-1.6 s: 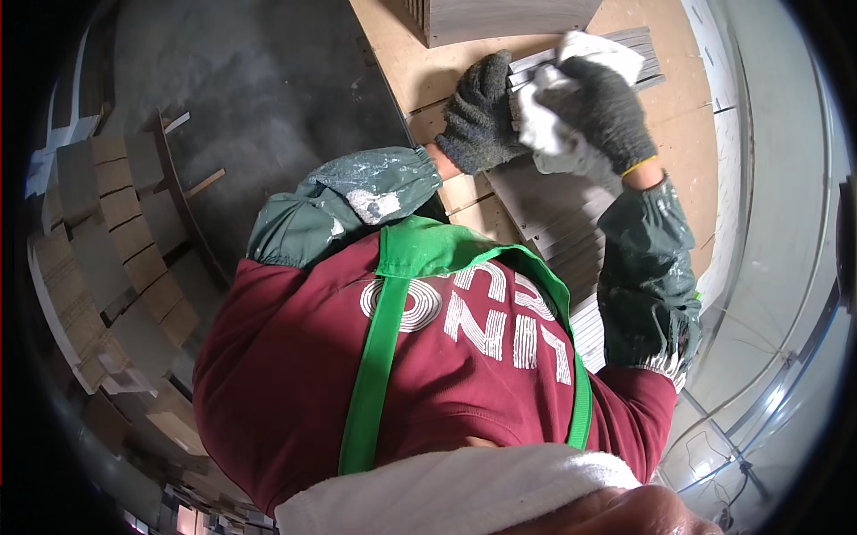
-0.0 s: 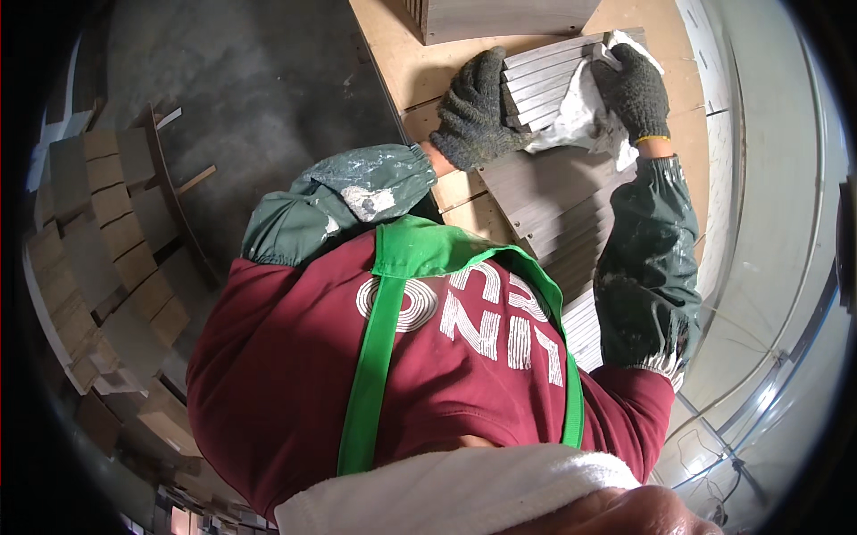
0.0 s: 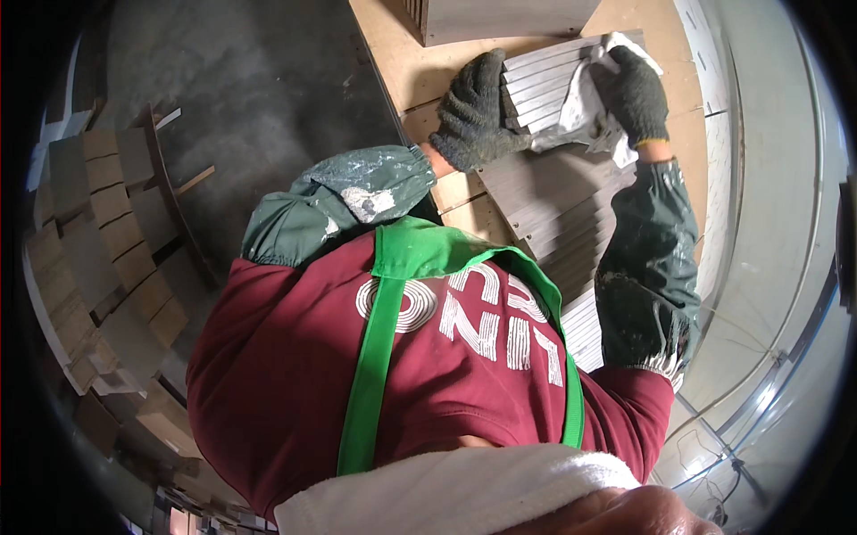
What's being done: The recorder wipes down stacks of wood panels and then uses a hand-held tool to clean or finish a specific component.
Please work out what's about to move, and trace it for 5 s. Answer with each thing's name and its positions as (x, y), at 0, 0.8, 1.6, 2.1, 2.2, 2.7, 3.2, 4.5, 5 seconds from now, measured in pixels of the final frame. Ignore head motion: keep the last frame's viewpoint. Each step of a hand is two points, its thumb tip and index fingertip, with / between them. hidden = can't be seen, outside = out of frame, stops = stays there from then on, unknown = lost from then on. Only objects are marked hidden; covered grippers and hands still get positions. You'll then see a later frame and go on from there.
white wiping cloth: (587, 107) (620, 87) (651, 166) stops
bundle of gray wood panels: (568, 82) (570, 77) (582, 83) (568, 109) (571, 117) (553, 81) (556, 50) (583, 85) (582, 90)
left hand: (530, 134)/(495, 56) (525, 125)/(503, 62) (506, 119)/(501, 85) (506, 120)/(483, 100) (502, 116)/(497, 115) (473, 84)/(481, 84) (449, 47)/(433, 32) (445, 36)/(435, 17) (470, 16)/(463, 6)
right hand: (578, 74)/(591, 57) (598, 66)/(615, 55) (649, 33)/(611, 29) (628, 55)/(610, 73) (629, 64)/(612, 85) (637, 43)/(615, 65) (662, 31)/(628, 30) (678, 42)/(630, 36) unknown

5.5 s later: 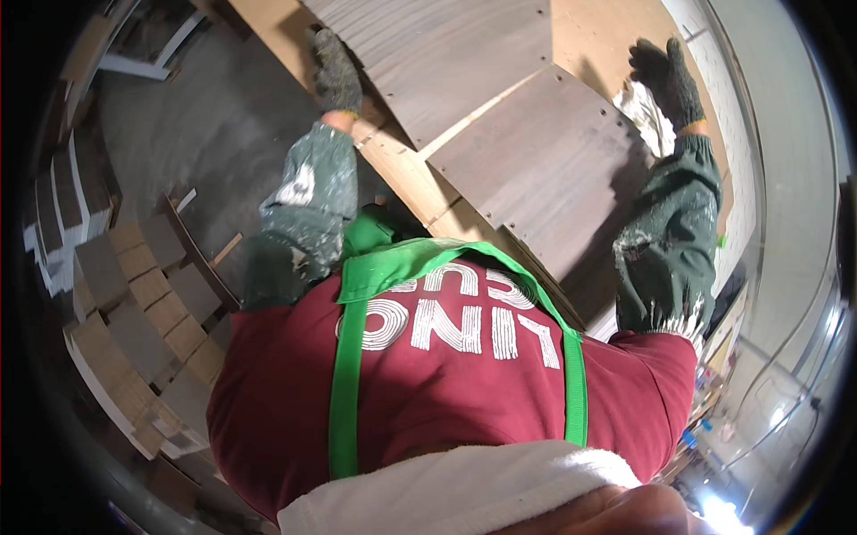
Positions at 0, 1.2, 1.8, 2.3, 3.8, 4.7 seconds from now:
white wiping cloth: (645, 118) (645, 118) (645, 118) (645, 118) (688, 103) outside
bundle of gray wood panels: (536, 160) (562, 163) (564, 148) (546, 133) (544, 122) (532, 121)
left hand: (330, 56)/(312, 39) (507, 215)/(499, 153) (520, 211)/(475, 143) (509, 223)/(425, 150) (515, 204)/(422, 141) (509, 213)/(412, 155)
right hand: (662, 35)/(627, 38) (656, 132)/(653, 140) (657, 92)/(641, 96) (646, 58)/(627, 64) (683, 67)/(694, 55) (610, 0)/(616, 15)

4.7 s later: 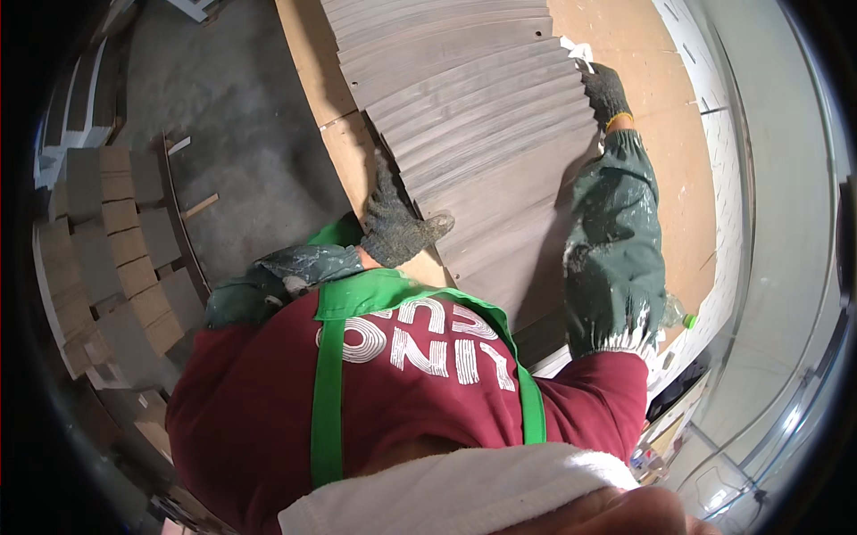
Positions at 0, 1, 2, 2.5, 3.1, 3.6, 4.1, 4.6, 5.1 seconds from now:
white wiping cloth: (580, 56) (592, 80) (625, 104) (653, 126) stops
bundle of gray wood panels: (485, 147) (481, 150) (494, 152) (490, 176) (497, 202) (497, 202) (489, 146) (509, 143) (512, 149)
left hand: (447, 217)/(380, 148) (445, 214)/(384, 147) (460, 213)/(388, 147) (456, 177)/(448, 156) (433, 177)/(458, 196) (437, 224)/(460, 191) (373, 145)/(371, 141) (397, 139)/(391, 118) (406, 129)/(408, 114)
right hand: (580, 63)/(583, 76) (569, 69)/(572, 66) (606, 82)/(587, 86) (625, 74)/(609, 100) (597, 124)/(597, 153) (593, 118)/(593, 142) (599, 98)/(598, 85) (617, 79)/(594, 79) (620, 76)/(594, 86)

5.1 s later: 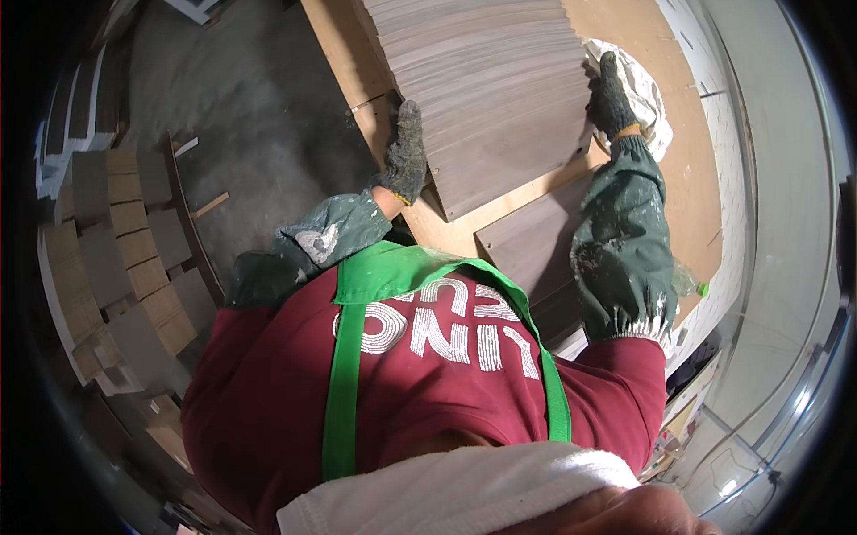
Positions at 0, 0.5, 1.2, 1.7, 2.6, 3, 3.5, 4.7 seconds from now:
bundle of gray wood panels: (498, 123) (478, 169) stops
bundle of gray wood panels: (538, 241) (538, 241) (548, 242) (537, 254) (535, 230) (541, 220) (528, 243) (519, 218)
left hand: (401, 112)/(405, 101) (407, 134)/(397, 105) (476, 275)/(517, 246) (463, 295)/(494, 245) (474, 292)/(450, 230) (479, 277)/(458, 228) (474, 254)/(466, 226) (464, 274)/(465, 242)
right hand: (605, 59)/(582, 70) (680, 163)/(659, 158) (626, 228)/(628, 225) (619, 225)/(611, 234) (629, 169)/(595, 161) (628, 161)/(597, 147) (619, 168)/(598, 176) (606, 144)/(600, 154)

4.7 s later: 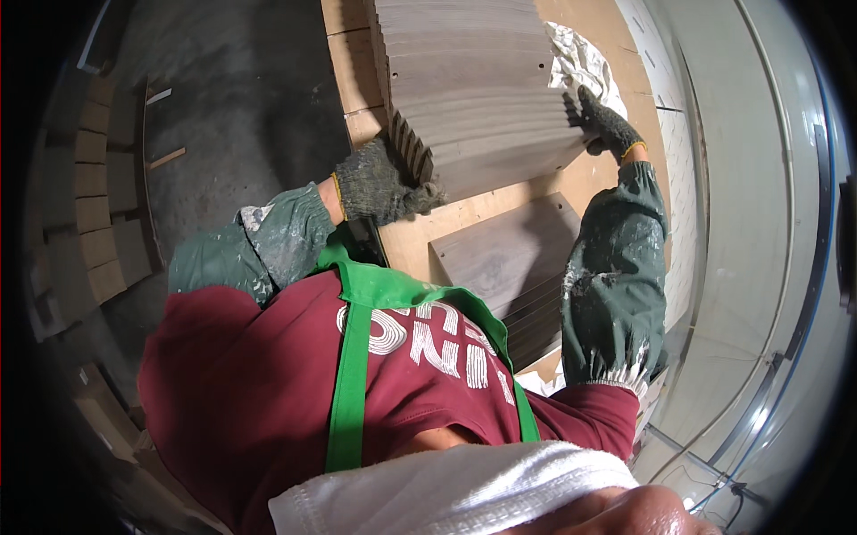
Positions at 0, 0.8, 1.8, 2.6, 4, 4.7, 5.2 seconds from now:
bundle of gray wood panels: (493, 144) (497, 161) (496, 149) (488, 118) stops
bundle of gray wood panels: (506, 254) (506, 254) (506, 254) (550, 248) (535, 221) (520, 195) (539, 259)
left hand: (428, 199)/(432, 169) (402, 118)/(386, 95) (397, 114)/(379, 83) (470, 285)/(517, 242) (452, 301)/(463, 219) (457, 250)/(423, 197) (452, 234)/(462, 251)
right hand: (585, 89)/(579, 109) (600, 100)/(571, 117) (598, 84)/(578, 96) (623, 278)/(621, 266) (620, 181)/(615, 194) (631, 134)/(596, 136) (613, 239)/(606, 221)

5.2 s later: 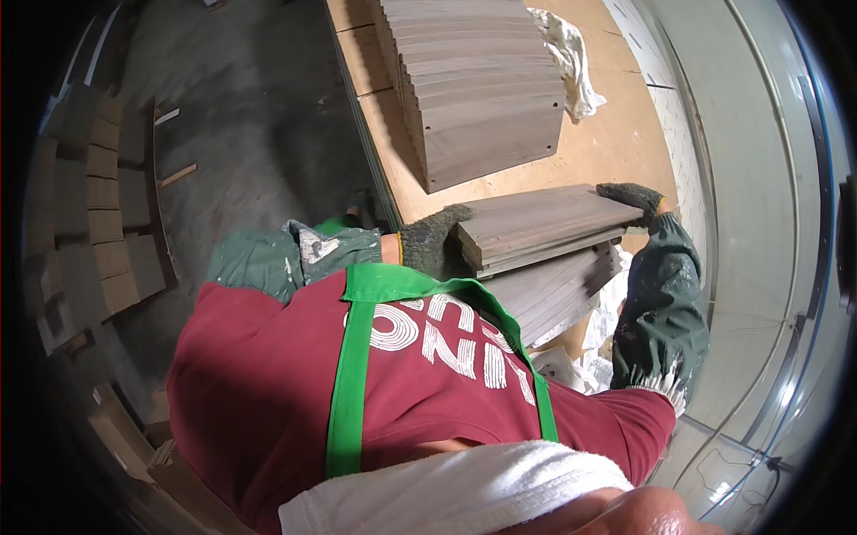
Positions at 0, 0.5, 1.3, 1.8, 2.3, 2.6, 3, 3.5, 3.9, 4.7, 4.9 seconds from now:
bundle of gray wood panels: (546, 227) (531, 177) (510, 162) stops
bundle of gray wood panels: (552, 294) (552, 294) (552, 294) (571, 230) (590, 202) (575, 200) (568, 227) (571, 223) (580, 166) (553, 204) (544, 205)
left hand: (470, 212)/(480, 228) (467, 230)/(468, 223) (481, 256)/(482, 235) (484, 295)/(522, 244) (514, 254)/(519, 238) (514, 250)/(508, 257) (501, 242)/(503, 274) (497, 234)/(511, 275) (490, 215)/(516, 257) (472, 262)/(456, 244) (453, 243)/(453, 239)
right hand: (609, 206)/(600, 193) (615, 128)/(594, 158) (596, 221)/(599, 220) (585, 202)/(597, 212) (619, 168)/(589, 169) (612, 167)/(576, 162) (592, 204)/(603, 207) (591, 182)/(588, 183) (629, 149)/(612, 152) (583, 158)/(573, 170) (581, 162)/(573, 171)

